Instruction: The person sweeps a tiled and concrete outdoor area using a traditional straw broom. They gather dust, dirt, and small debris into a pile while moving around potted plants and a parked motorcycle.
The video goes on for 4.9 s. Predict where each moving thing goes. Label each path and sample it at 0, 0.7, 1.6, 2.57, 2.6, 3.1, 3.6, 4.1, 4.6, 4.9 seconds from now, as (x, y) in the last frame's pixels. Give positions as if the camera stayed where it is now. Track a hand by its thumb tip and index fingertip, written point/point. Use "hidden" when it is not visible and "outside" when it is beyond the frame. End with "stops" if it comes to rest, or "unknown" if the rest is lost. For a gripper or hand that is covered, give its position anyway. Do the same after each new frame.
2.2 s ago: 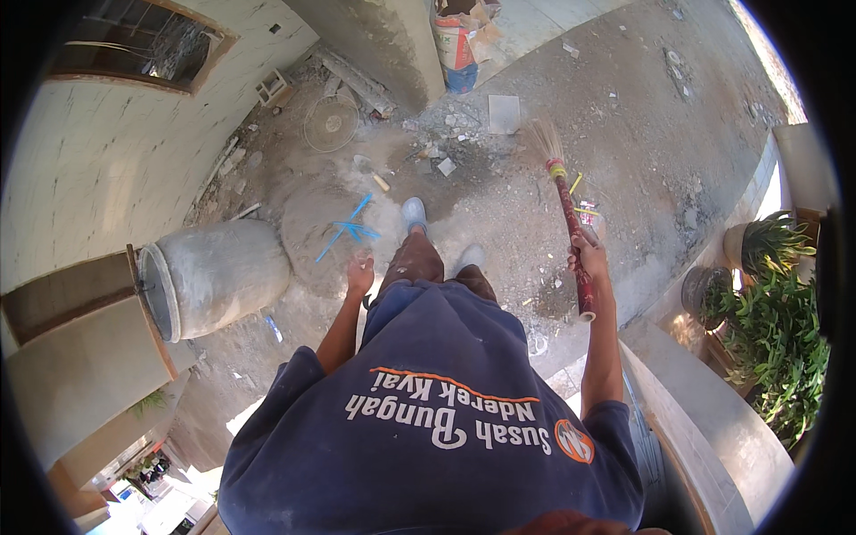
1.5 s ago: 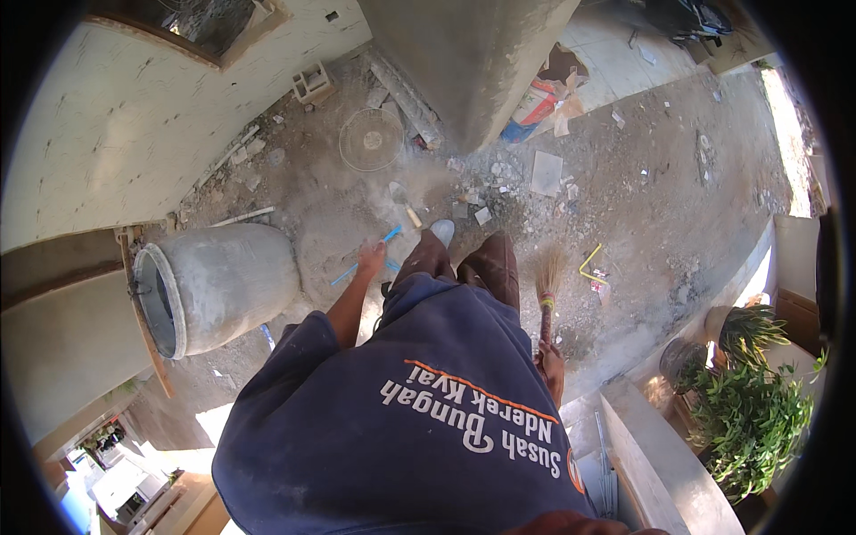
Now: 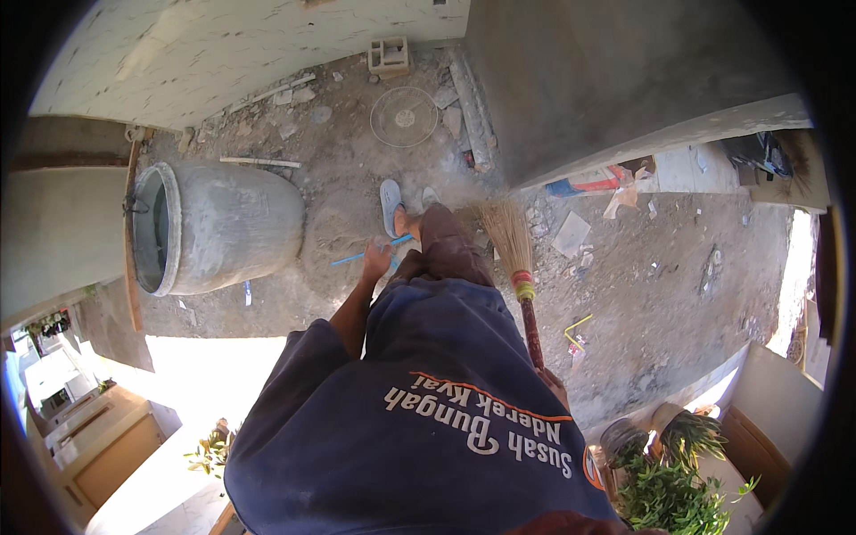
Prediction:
straw broom with red handle: (527, 305) (423, 191) (443, 157) (479, 204) (487, 211) (583, 330) (562, 328) (627, 367) (649, 378) (606, 417)
left hand: (389, 245)/(382, 241) (353, 248)/(344, 234) (443, 198)/(436, 194) (482, 240)/(491, 205) (480, 254)/(492, 218) (398, 254)/(398, 245) (434, 266)/(432, 263) (463, 296)/(462, 292) (541, 309)/(535, 298) (563, 299)/(563, 291)
right hand: (539, 370)/(531, 373) (424, 179)/(418, 181) (431, 165)/(419, 172) (471, 209)/(466, 209) (479, 223)/(473, 223) (565, 349)/(581, 344) (561, 377)/(566, 363) (618, 395)/(622, 383) (636, 392)/(642, 386) (579, 435)/(586, 435)

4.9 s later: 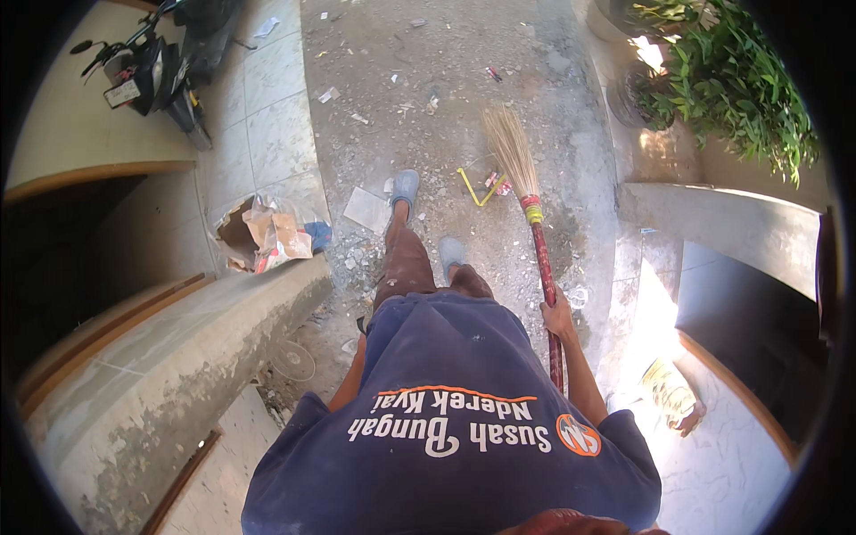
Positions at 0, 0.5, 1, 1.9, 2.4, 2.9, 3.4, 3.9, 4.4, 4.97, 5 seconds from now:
straw broom with red handle: (539, 241) (488, 290) (482, 265) (563, 286) (562, 234) (573, 252) (558, 101) (552, 67) (619, 70) outside outside
left hand: (381, 327)/(377, 320) (329, 134)/(328, 134) (403, 134)/(405, 133) (444, 133)/(443, 130) (449, 137)/(444, 132) (443, 136)/(440, 135) (422, 76)/(418, 78) (418, 76)/(417, 79) (427, 51)/(425, 54) (487, 73)/(482, 75) (491, 72)/(485, 75)
right hand: (546, 303)/(554, 282) (464, 308)/(479, 311) (439, 305)/(440, 309) (527, 322)/(535, 321) (541, 262)/(547, 261) (558, 274)/(561, 274) (558, 134)/(558, 136) (550, 82)/(551, 84) (622, 80)/(622, 82) outside outside

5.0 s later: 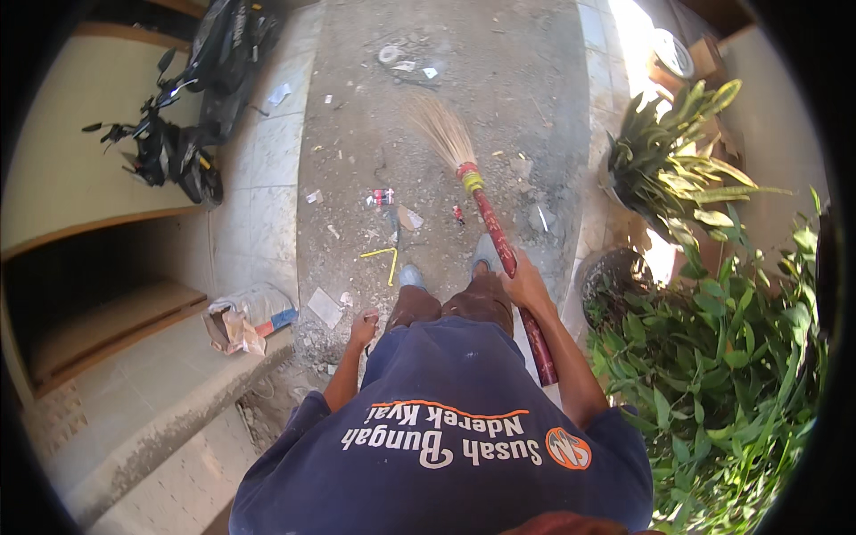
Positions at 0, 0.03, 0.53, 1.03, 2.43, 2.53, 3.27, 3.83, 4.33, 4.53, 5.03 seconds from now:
straw broom with red handle: (487, 214) (478, 212) (433, 281) (427, 380) (423, 358) (420, 359) (442, 236) (438, 177) (316, 309) (306, 310) (314, 203)
left hand: (376, 315)/(376, 310) (377, 317)/(377, 312) (424, 379)/(423, 375) (491, 419)/(492, 415) (500, 413)/(498, 412) (503, 415)/(500, 413) (462, 401)/(462, 400) (428, 381)/(429, 379) (346, 345)/(347, 342) (320, 352)/(318, 347) (349, 347)/(351, 344)
right hand: (502, 274)/(515, 248) (499, 271)/(510, 245) (469, 280)/(472, 277) (447, 372)/(450, 366) (426, 361)/(433, 357) (424, 362)/(430, 359) (461, 244)/(452, 236) (458, 188)/(448, 174) (328, 310)/(328, 300) (313, 311)/(316, 306) (325, 217)/(326, 201)

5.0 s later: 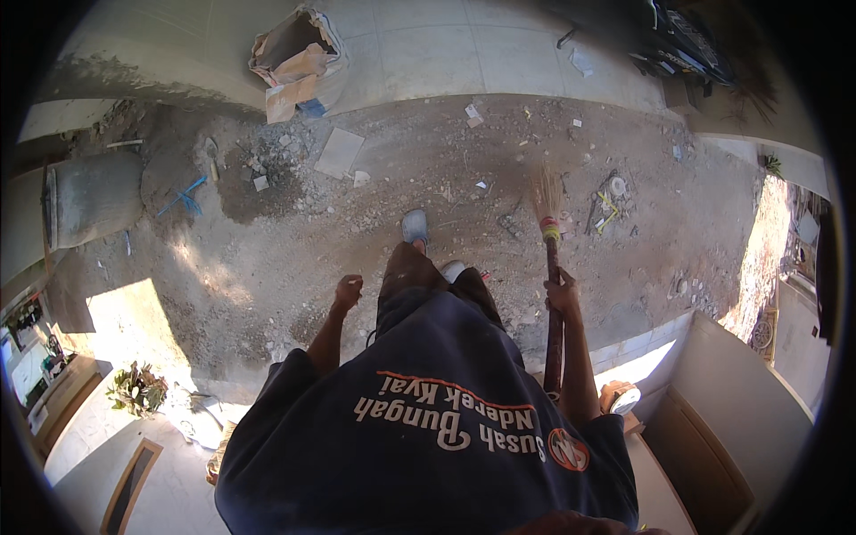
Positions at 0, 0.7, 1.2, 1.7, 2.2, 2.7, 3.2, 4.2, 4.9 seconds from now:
straw broom with red handle: (552, 257) (562, 256) (526, 198) (632, 207) (556, 154) (662, 175) (624, 80) (675, 152) (641, 121)
left hand: (361, 281)/(361, 277) (359, 267)/(359, 265) (399, 213)/(400, 209) (489, 187)/(483, 183) (475, 184)/(468, 180) (483, 130)/(479, 131) (520, 73)/(515, 73) (630, 59)/(624, 57) (654, 87)/(651, 89)
right hand: (546, 283)/(553, 267) (558, 277)/(561, 269) (533, 223)/(530, 215) (637, 234)/(634, 219) (562, 156)/(555, 159) (663, 188)/(661, 185) (634, 98)/(625, 92) (681, 165)/(676, 162) (634, 99)/(628, 102)

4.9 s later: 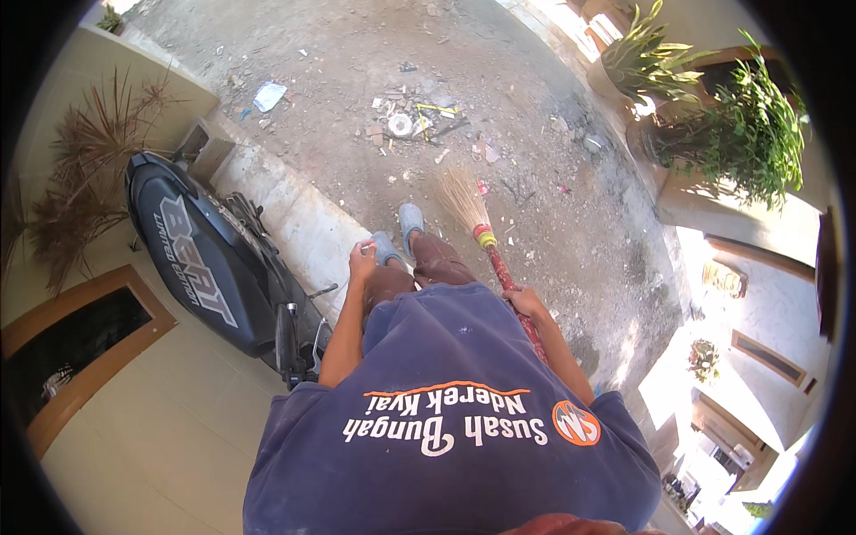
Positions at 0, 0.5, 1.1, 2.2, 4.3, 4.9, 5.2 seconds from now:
straw broom with red handle: (496, 262) (524, 324) (556, 264) (617, 234) (557, 21) (579, 60) (563, 68)
left hand: (374, 246)/(372, 241) (373, 254)/(370, 252) (432, 225)/(427, 222) (510, 138)/(505, 137) (507, 104)/(502, 110) (602, 132)/(598, 135) (619, 140)/(616, 144)
right hand: (504, 296)/(505, 293) (517, 330)/(518, 333) (551, 284)/(549, 280) (611, 241)/(613, 244) (575, 33)/(565, 29) (594, 58)/(586, 62) (572, 64)/(570, 64)

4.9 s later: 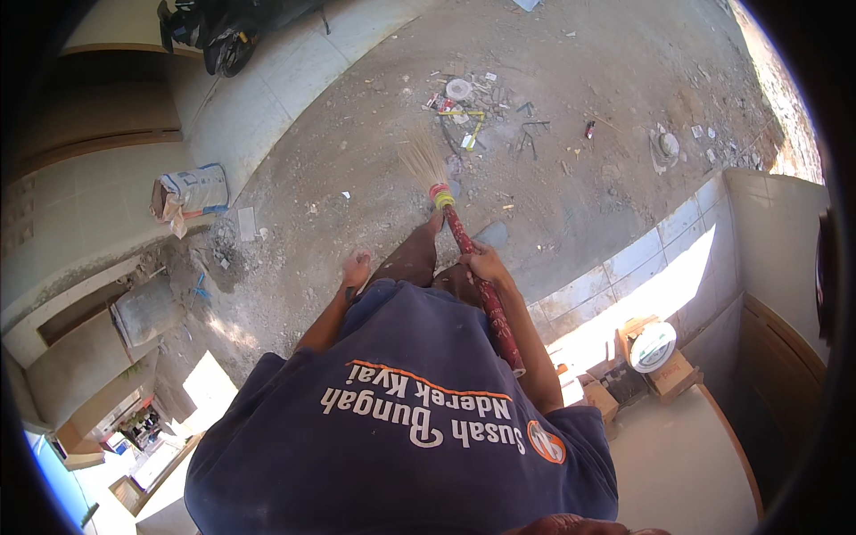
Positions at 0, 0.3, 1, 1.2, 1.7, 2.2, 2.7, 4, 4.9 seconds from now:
straw broom with red handle: (457, 230) (463, 224) (443, 195) (438, 183) (534, 140) (481, 74) (530, 137) (502, 1) (606, 5)
left hand: (369, 254)/(371, 253) (364, 288)/(363, 285) (366, 272)/(369, 272) (358, 256)/(359, 254) (377, 221)/(377, 220) (363, 202)/(366, 200) (362, 154)/(364, 154) (352, 66)/(355, 69) outside
right hand: (461, 257)/(459, 247) (471, 243)/(471, 240) (461, 226)/(463, 207) (456, 198)/(451, 189) (551, 171)/(552, 152) (487, 99)/(491, 83) (540, 157)/(544, 146) (496, 13)/(514, 13) (603, 10)/(611, 14)

